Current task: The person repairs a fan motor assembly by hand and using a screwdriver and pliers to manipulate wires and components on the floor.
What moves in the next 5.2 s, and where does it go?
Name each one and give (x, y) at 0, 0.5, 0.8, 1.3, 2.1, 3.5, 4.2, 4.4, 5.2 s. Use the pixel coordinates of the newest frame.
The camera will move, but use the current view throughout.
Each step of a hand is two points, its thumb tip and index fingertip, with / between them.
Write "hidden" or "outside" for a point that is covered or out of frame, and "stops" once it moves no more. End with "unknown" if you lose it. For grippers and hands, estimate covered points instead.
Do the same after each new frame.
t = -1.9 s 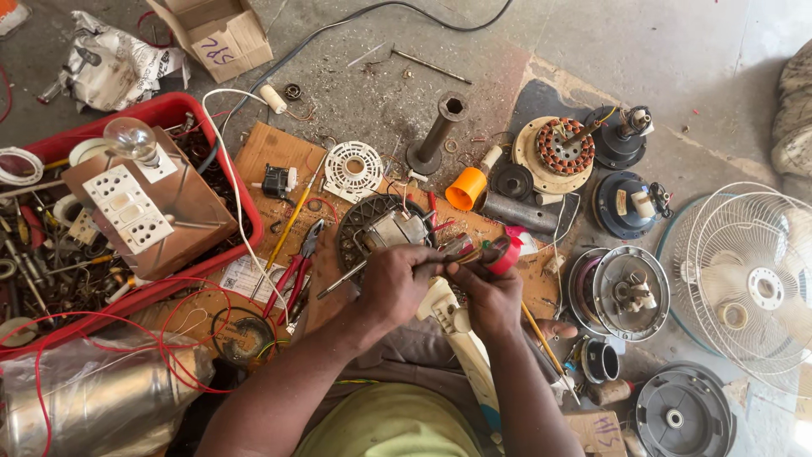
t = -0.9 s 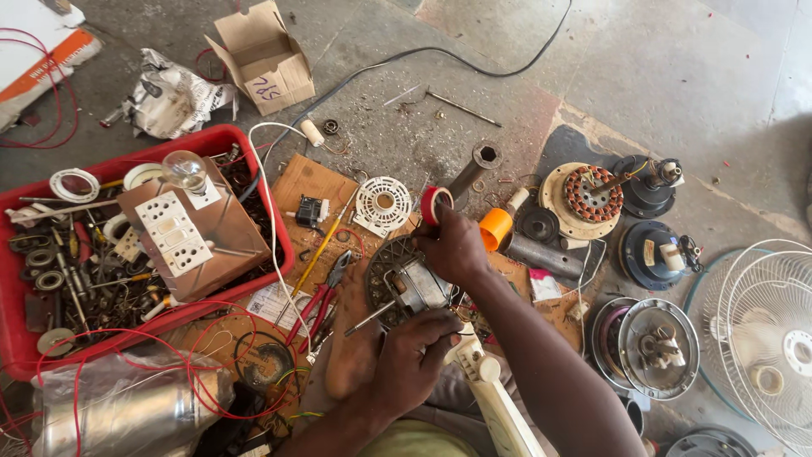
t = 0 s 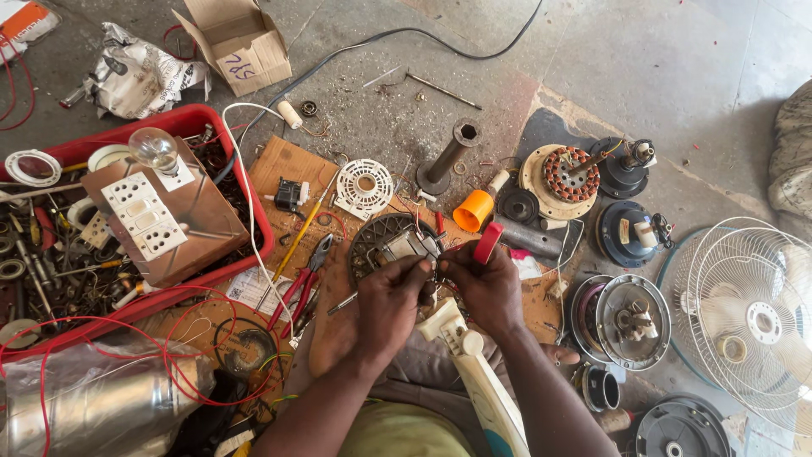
red electrical tape roll: (487, 242) (484, 256) (478, 246) (501, 219) (479, 259) (482, 262) (483, 264) (483, 256) (490, 240)
left hand: (426, 267)/(431, 263) (429, 266)/(434, 261) (432, 265)/(437, 262) (434, 249)/(439, 258) stops
right hand: (445, 266)/(455, 257) (450, 266)/(452, 262) (449, 257)/(448, 249) (449, 252)/(471, 228) (444, 260)/(451, 256) (446, 268)/(452, 258) (449, 270)/(452, 260) (446, 260)/(454, 253) (446, 253)/(455, 252)

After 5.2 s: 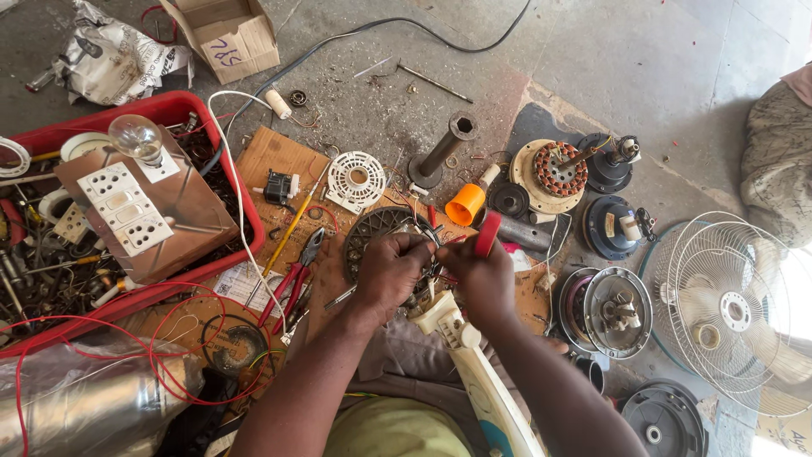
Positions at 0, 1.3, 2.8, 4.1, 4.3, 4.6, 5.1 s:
red electrical tape roll: (487, 235) (456, 256) (421, 217) (460, 215) (459, 218) (495, 207) (492, 208)
thin fan motor lead wires: (434, 248) (424, 257) (405, 240) (435, 243) stops
left hand: (434, 245)/(440, 251) (417, 255)/(419, 250) (404, 251)/(408, 241) (426, 250)/(431, 241) stops
right hand: (443, 248)/(452, 247) (438, 265)/(443, 256) (415, 247)/(424, 232) (444, 242)/(444, 234) (442, 244)/(443, 238) (453, 244)/(467, 226) (446, 247)/(456, 225)

